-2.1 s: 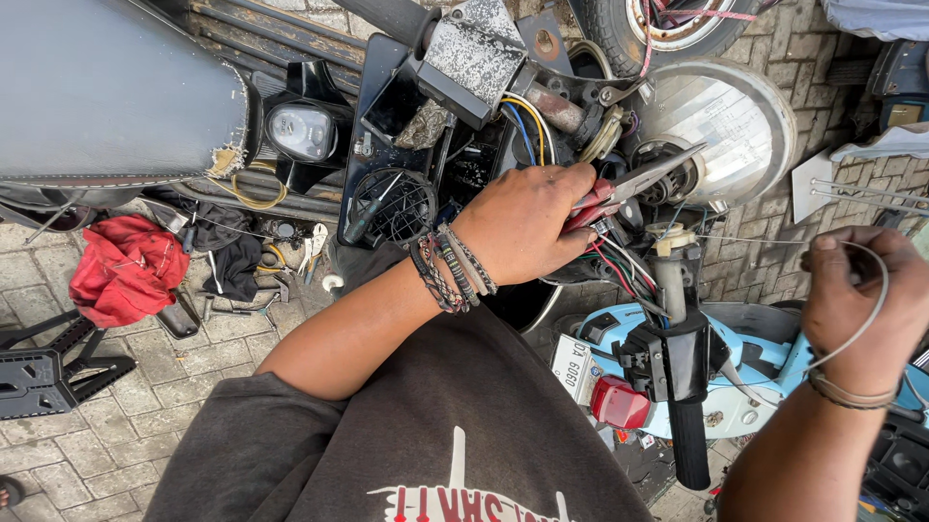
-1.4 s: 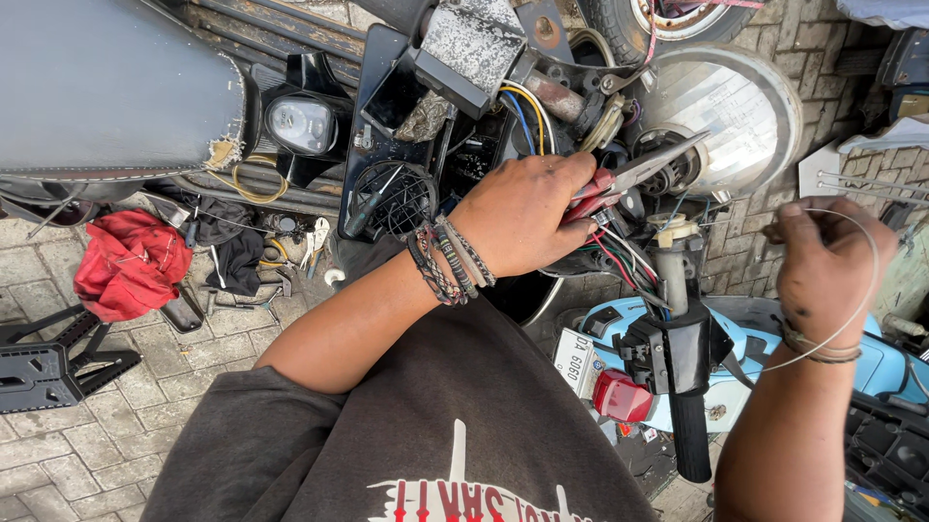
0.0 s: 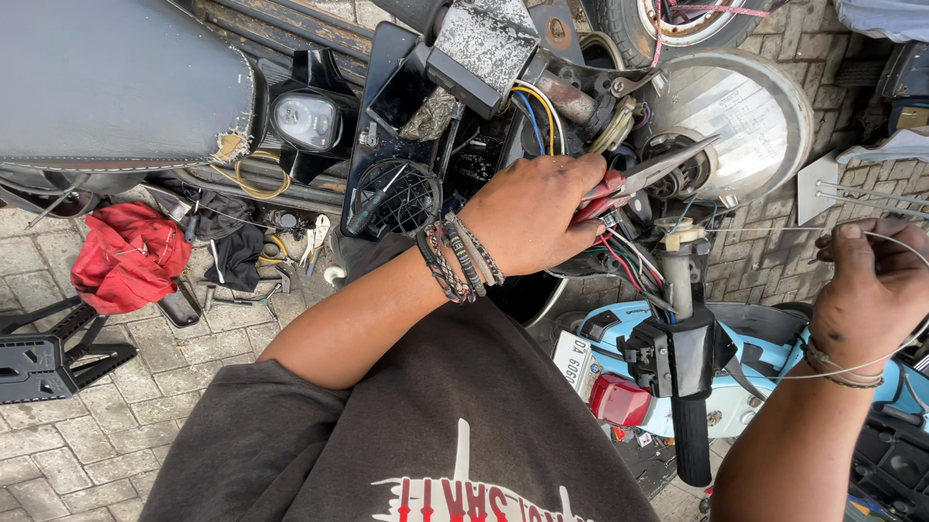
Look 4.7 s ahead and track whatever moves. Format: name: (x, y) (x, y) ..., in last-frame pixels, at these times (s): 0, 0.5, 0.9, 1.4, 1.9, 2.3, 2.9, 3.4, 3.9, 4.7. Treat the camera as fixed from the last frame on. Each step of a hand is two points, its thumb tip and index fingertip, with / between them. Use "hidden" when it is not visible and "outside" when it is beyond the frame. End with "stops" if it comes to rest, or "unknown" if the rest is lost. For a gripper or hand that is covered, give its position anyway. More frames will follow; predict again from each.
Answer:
thin steel cable: (903, 244) (882, 253) (886, 250) (900, 260) (890, 258) (860, 263) (845, 256) (802, 263) (810, 258) (818, 254)
right hand: (851, 229)/(855, 236) (811, 226)/(809, 230) (816, 222)/(815, 227) (827, 227)/(826, 231) (819, 230)/(818, 238) (783, 232)/(779, 236) (768, 218)/(770, 219) (734, 225)/(735, 232) (735, 216)/(735, 227) (738, 212)/(733, 226)

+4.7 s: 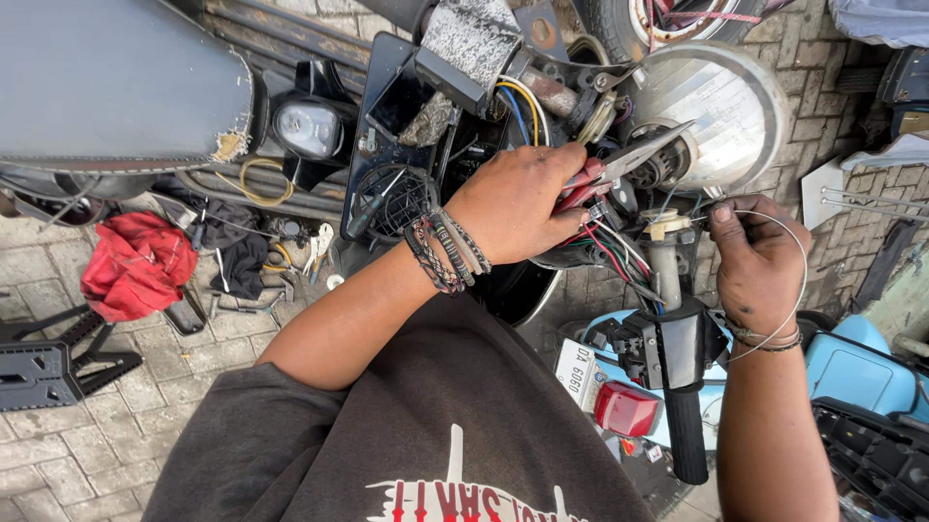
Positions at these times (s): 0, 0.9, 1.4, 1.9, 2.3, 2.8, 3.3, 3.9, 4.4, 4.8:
red-handled long-nose pliers: (604, 171) (626, 225) (628, 223) (547, 229) (597, 226) (605, 229) (594, 224) (691, 186) stops
thin steel cable: (800, 246) (770, 277) (773, 268) (791, 261) (804, 248) (803, 246) (810, 247) (811, 265) (824, 238) (823, 244)
left hand: (585, 217)/(571, 182) (626, 257)/(625, 252) (628, 243)/(618, 266) (577, 251)/(557, 266) (632, 240)/(598, 247) (639, 236)/(597, 235) (627, 235)/(589, 232) (701, 215)/(701, 208) (698, 205)/(688, 198) (698, 201)/(683, 193)
right hand: (721, 207)/(717, 221) (763, 237)/(761, 225) (781, 235)/(759, 223) (763, 225)/(760, 220) (774, 251)/(788, 232) (786, 250)/(798, 234) (791, 247)/(813, 237) (785, 262)/(818, 258) (808, 247)/(828, 232) (802, 245)/(822, 236)

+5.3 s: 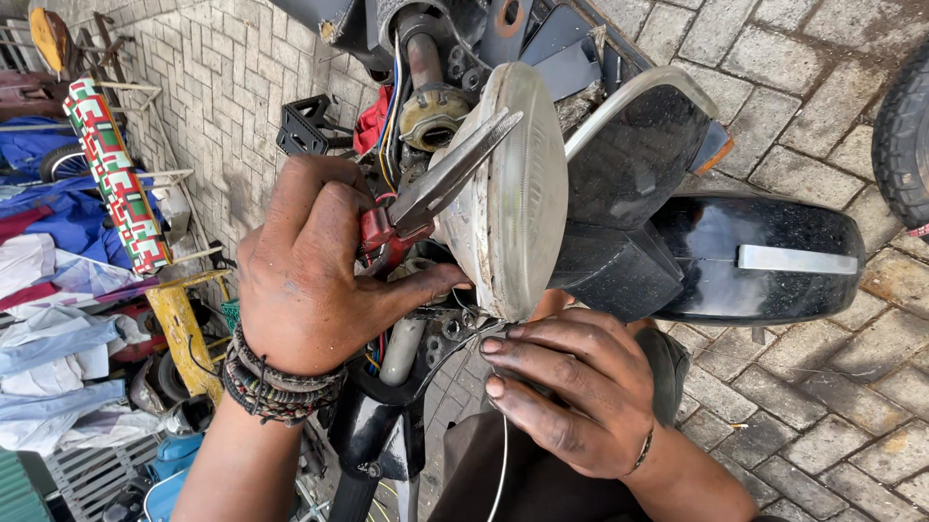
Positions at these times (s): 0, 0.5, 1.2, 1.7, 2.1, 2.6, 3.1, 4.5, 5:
red-handled long-nose pliers: (404, 215) (395, 209) (398, 205) (406, 199) (398, 210) (400, 203) (401, 194) (401, 198) (405, 202)
thin steel cable: (505, 435) (477, 420) (456, 405) (460, 392) (463, 399) (489, 404) (501, 412) (507, 411) (503, 402)
left hand: (466, 272)/(356, 216) (458, 277)/(352, 211) (454, 278)/(356, 221) (454, 278)/(361, 230) (450, 284)/(361, 241) (452, 279)/(360, 238) (457, 276)/(356, 228) (459, 278)/(363, 232) (455, 276)/(369, 237)
right hand: (502, 385)/(494, 387) (485, 342)/(463, 353) (460, 347)/(454, 330) (465, 358)/(452, 333) (465, 344)/(461, 329) (477, 337)/(483, 328) (484, 344)/(487, 329) (467, 338)/(463, 321) (460, 336)/(457, 320)

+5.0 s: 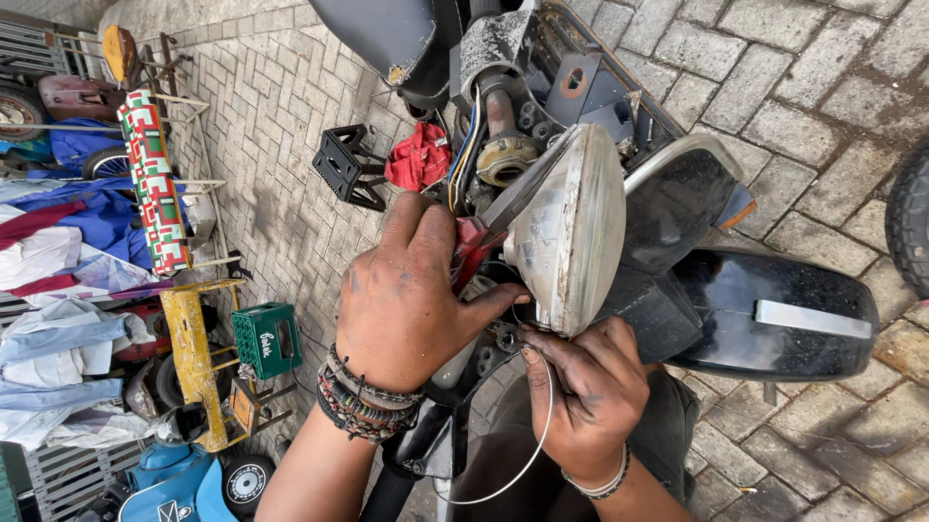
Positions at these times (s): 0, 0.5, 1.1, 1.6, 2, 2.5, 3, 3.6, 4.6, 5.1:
red-handled long-nose pliers: (486, 225) (368, 235) (276, 289) (274, 351) (298, 293) (404, 213) (337, 219) (368, 211) (391, 211) (410, 213)
thin steel cable: (549, 418) (555, 434) (429, 450) (429, 450) (429, 450) (429, 450) hidden hidden hidden hidden
left hand: (521, 294)/(452, 251) (407, 282)/(364, 279) (265, 313)/(303, 280) (269, 370)/(282, 340) (352, 284)/(375, 265) (394, 250)/(429, 229) (454, 225)/(466, 149) (462, 218)/(475, 141) (459, 209)/(451, 137) (452, 161)/(451, 139)
right hand: (526, 347)/(522, 333) (537, 371)/(539, 359) outside/(392, 507) (280, 396)/(301, 384) (301, 323)/(313, 318) (385, 262)/(417, 272) (315, 241)/(334, 245) (349, 228)/(369, 212) (371, 217)/(398, 219) (392, 228)/(417, 214)

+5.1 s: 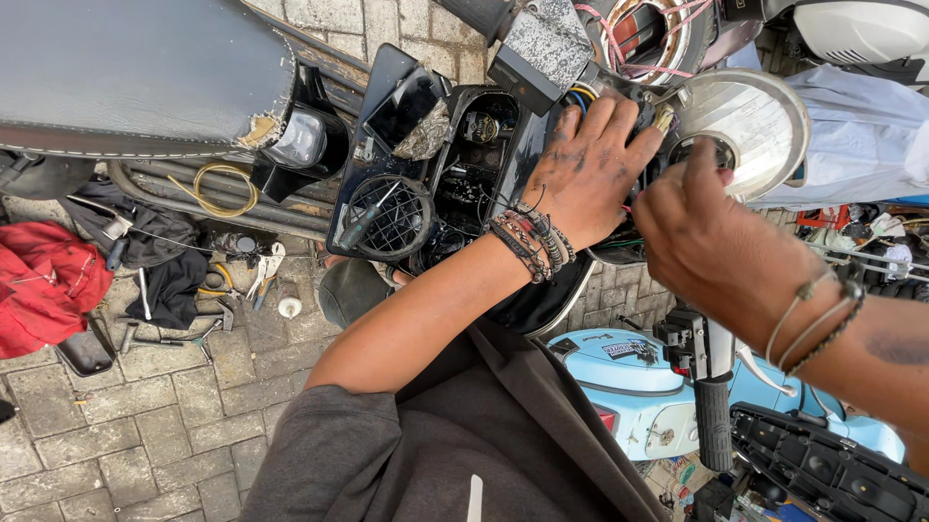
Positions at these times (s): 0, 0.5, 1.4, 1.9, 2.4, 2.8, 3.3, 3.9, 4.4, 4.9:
red-handled long-nose pliers: (636, 232) (665, 231) (638, 233) (670, 236) (847, 264) (819, 210) (796, 201) (778, 223) (776, 216) (795, 223)
thin steel cable: hidden hidden hidden hidden hidden (789, 304) (789, 316) (762, 238) (764, 231) (780, 230)
left hand: (624, 164)/(647, 140) (631, 218)/(654, 137) (628, 199)/(647, 135) (627, 214)/(642, 136) (601, 227)/(603, 237) (600, 222)/(606, 227) (610, 227)/(620, 225) (603, 227)/(611, 227) (623, 224)/(622, 227) (618, 227)/(615, 230)
right hand: (676, 247)/(695, 215) (699, 233)/(728, 225) (691, 233)/(724, 220) (725, 218)/(739, 235) (872, 301)/(850, 268) (789, 249)/(797, 234) (769, 236)/(778, 235) (756, 246)/(769, 234) (758, 243)/(766, 231) (781, 247)/(791, 236)

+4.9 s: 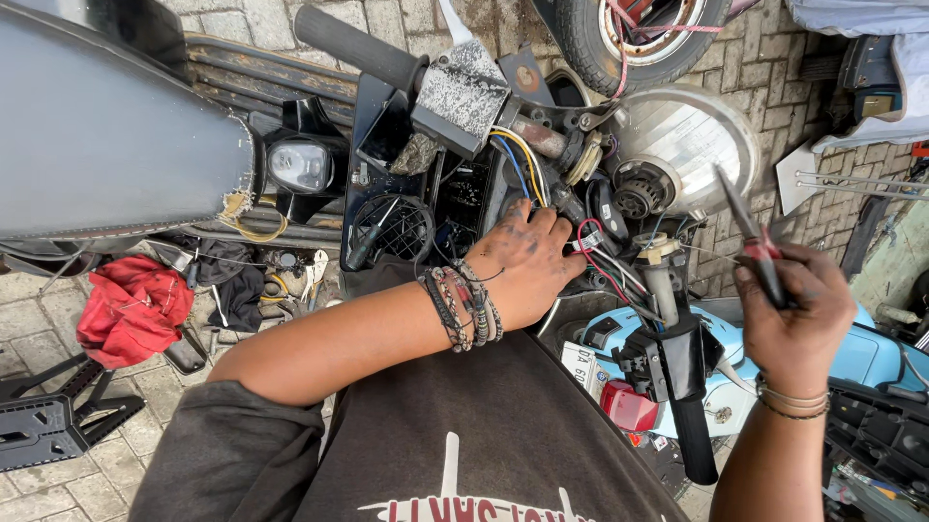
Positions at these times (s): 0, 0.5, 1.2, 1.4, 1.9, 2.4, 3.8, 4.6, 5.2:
red-handled long-nose pliers: (756, 244) (753, 245) (785, 299) (696, 326) (559, 194) (649, 313) (553, 236) (549, 223) (543, 232)
thin steel cable: (729, 258) (728, 265) (735, 320) (739, 316) (731, 276) hidden (895, 274) (746, 243) (706, 244)
left hand: (557, 268)/(559, 267) (543, 271)/(555, 267) (558, 275)/(562, 270) (652, 371)/(666, 281) (583, 204)/(590, 205) (682, 360)/(679, 335) (584, 247)/(583, 255) (573, 239)/(573, 245) (561, 260)/(545, 268)
right hand: (741, 270)/(754, 256) (749, 276)/(758, 261) (756, 323)/(773, 301) (676, 360)/(680, 328) (733, 280)/(739, 252) (699, 343)/(684, 337) (868, 253)/(878, 257) (758, 245)/(759, 243) (726, 251)/(724, 249)

